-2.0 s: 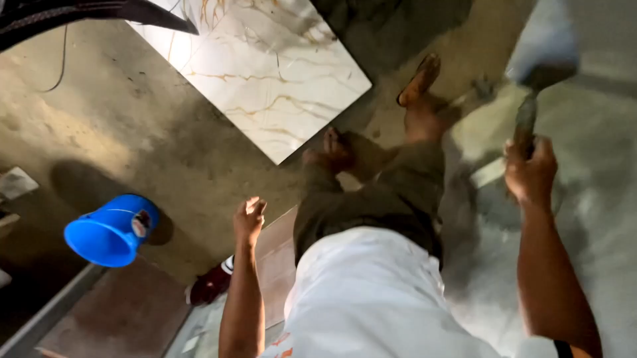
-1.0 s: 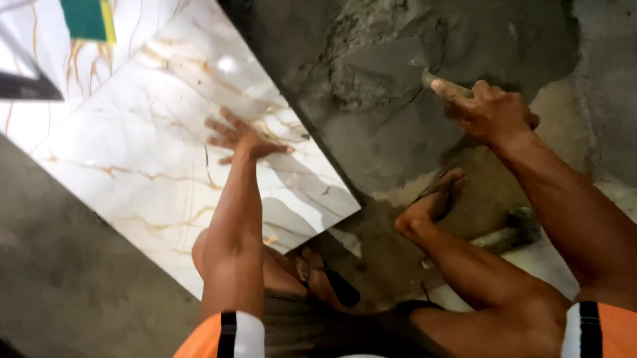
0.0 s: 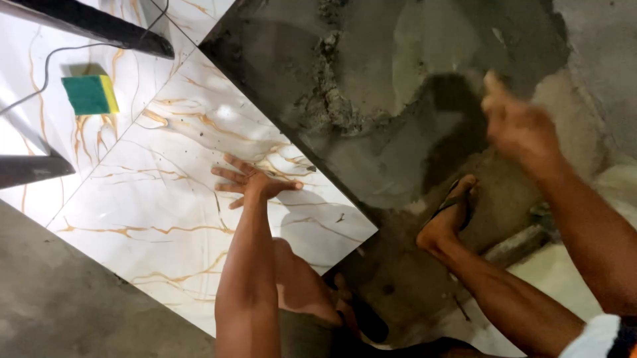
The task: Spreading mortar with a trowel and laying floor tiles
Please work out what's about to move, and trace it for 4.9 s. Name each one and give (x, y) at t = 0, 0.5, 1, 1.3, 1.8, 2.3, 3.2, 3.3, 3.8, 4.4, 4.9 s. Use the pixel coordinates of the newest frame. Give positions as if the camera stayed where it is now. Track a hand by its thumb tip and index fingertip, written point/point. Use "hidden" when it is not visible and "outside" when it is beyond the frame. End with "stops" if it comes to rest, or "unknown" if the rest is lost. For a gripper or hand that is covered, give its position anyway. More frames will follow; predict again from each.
mortar trowel: (483, 68) (438, 90) (436, 105) (391, 138) (411, 116) (432, 93) (422, 94) (420, 94) (420, 101) (413, 99) (416, 96)
left hand: (302, 183)/(223, 158) (302, 182)/(225, 157) (300, 176)/(219, 158) (298, 163)/(217, 161) (285, 154)/(203, 146) (300, 181)/(219, 157) (351, 179)/(310, 160) (363, 184)/(324, 161) (376, 161)/(370, 137) (284, 122)/(256, 98) (337, 155)/(295, 154)
right hand: (492, 102)/(494, 76) (467, 125)/(464, 107) (463, 142)/(446, 112) (435, 169)/(398, 152) (406, 28)/(415, 21) (452, 109)/(453, 93) (448, 113)/(442, 91) (446, 113)/(440, 91) (440, 119)/(438, 97) (434, 119)/(433, 95) (434, 116)/(435, 92)

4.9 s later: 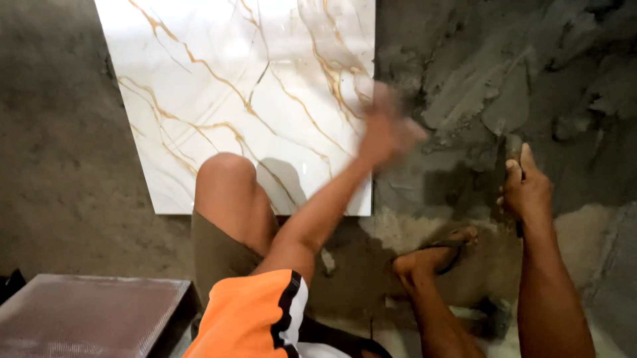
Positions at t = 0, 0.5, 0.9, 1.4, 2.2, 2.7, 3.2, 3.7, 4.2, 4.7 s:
mortar trowel: (512, 134) (513, 130) (512, 155) (536, 62) outside outside outside (616, 2) outside outside
left hand: (409, 127)/(374, 96) (440, 156)/(456, 132) (375, 103)/(373, 33) (355, 98)/(348, 48) (358, 92)/(346, 69) (356, 91)/(347, 68) (355, 92)/(348, 69) (359, 90)/(351, 68) stops
right hand: (513, 161)/(527, 145) (513, 160)/(526, 142) (512, 188)/(527, 162) (531, 117)/(536, 73) outside outside outside (620, 9)/(627, 2) (633, 31)/(628, 25) outside

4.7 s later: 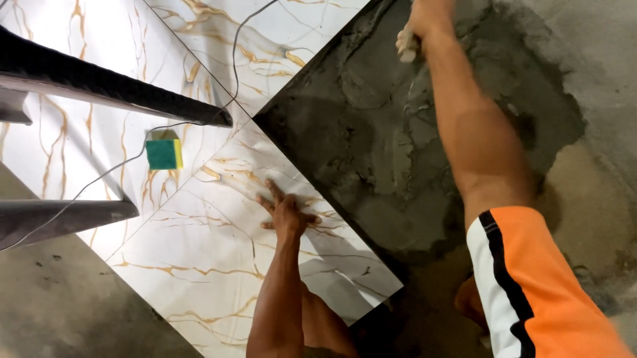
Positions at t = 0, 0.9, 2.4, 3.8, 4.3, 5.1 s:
mortar trowel: (410, 38) (334, 87) (363, 154) (379, 161) (347, 158) (316, 145)
left hand: (318, 221)/(303, 213) (320, 224)/(304, 210) (321, 221)/(302, 207) (316, 229)/(296, 203) stops
right hand: outside/(420, 1) (327, 98)/(341, 84) (351, 201)/(370, 178) (382, 198)/(389, 179) (356, 180)/(364, 176) (335, 161)/(327, 145)

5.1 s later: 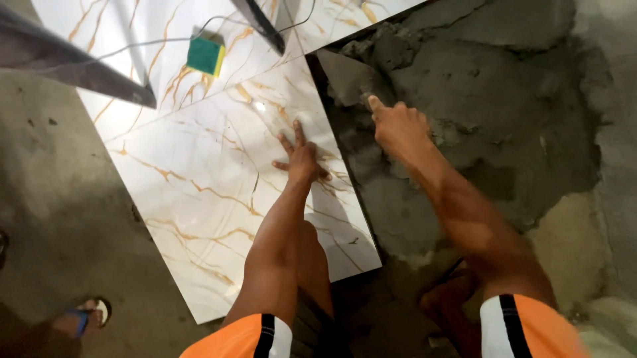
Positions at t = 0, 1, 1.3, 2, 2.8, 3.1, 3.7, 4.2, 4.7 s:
mortar trowel: (365, 96) (390, 99) (360, 107) (428, 196) (511, 180) (493, 311) outside outside hidden
left hand: (328, 179)/(316, 151) (327, 179)/(316, 152) (327, 180)/(315, 152) (328, 180)/(316, 157) (395, 268)/(376, 278) outside outside outside outside
right hand: (378, 118)/(374, 101) (401, 118)/(396, 123) (370, 117)/(368, 111) (451, 196)/(442, 183) (531, 197)/(526, 189) (506, 319)/(498, 315) outside outside unknown

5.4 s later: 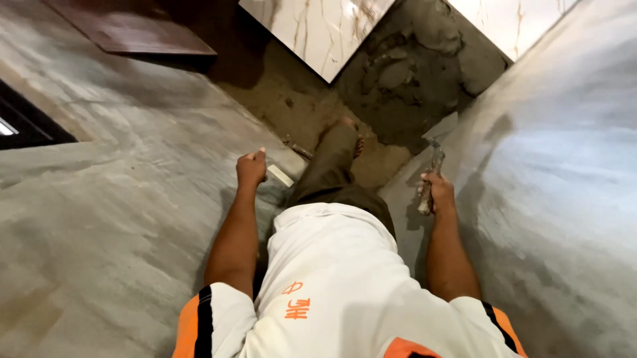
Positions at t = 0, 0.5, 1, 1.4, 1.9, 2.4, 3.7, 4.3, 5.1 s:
mortar trowel: (436, 159) (441, 163) (435, 173) (428, 180) (424, 190) (425, 193) (425, 181) (427, 186) (425, 145)
left hand: (265, 152)/(264, 162) (283, 152)/(281, 160) (282, 175)/(276, 180) (277, 175)/(271, 183) (285, 181)/(277, 193) (286, 178)/(275, 184) (274, 160)/(268, 170) (241, 138)/(240, 146) (233, 32)/(225, 43)
right hand: (423, 178)/(427, 175) (426, 175)/(429, 174) (416, 184)/(424, 189) (419, 183)/(422, 192) (418, 191)/(412, 196) (419, 188)/(418, 198) (420, 184)/(418, 191) (414, 191)/(415, 198) (414, 147)/(413, 158)

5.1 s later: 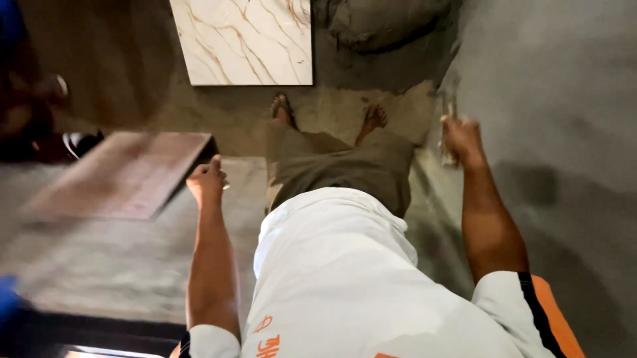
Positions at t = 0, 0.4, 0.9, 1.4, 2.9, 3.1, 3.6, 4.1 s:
mortar trowel: (449, 107) (398, 87) (367, 50) (371, 48) outside outside (427, 2) outside
left hand: (218, 159)/(219, 171) (218, 101)/(215, 116) (288, 43)/(289, 33) (275, 14)/outside (291, 16)/outside (292, 15)/outside stops
right hand: (440, 120)/(445, 125) (391, 93)/(401, 104) (363, 56)/(367, 63) (363, 55)/(373, 65) outside outside (418, 6)/(428, 13) outside

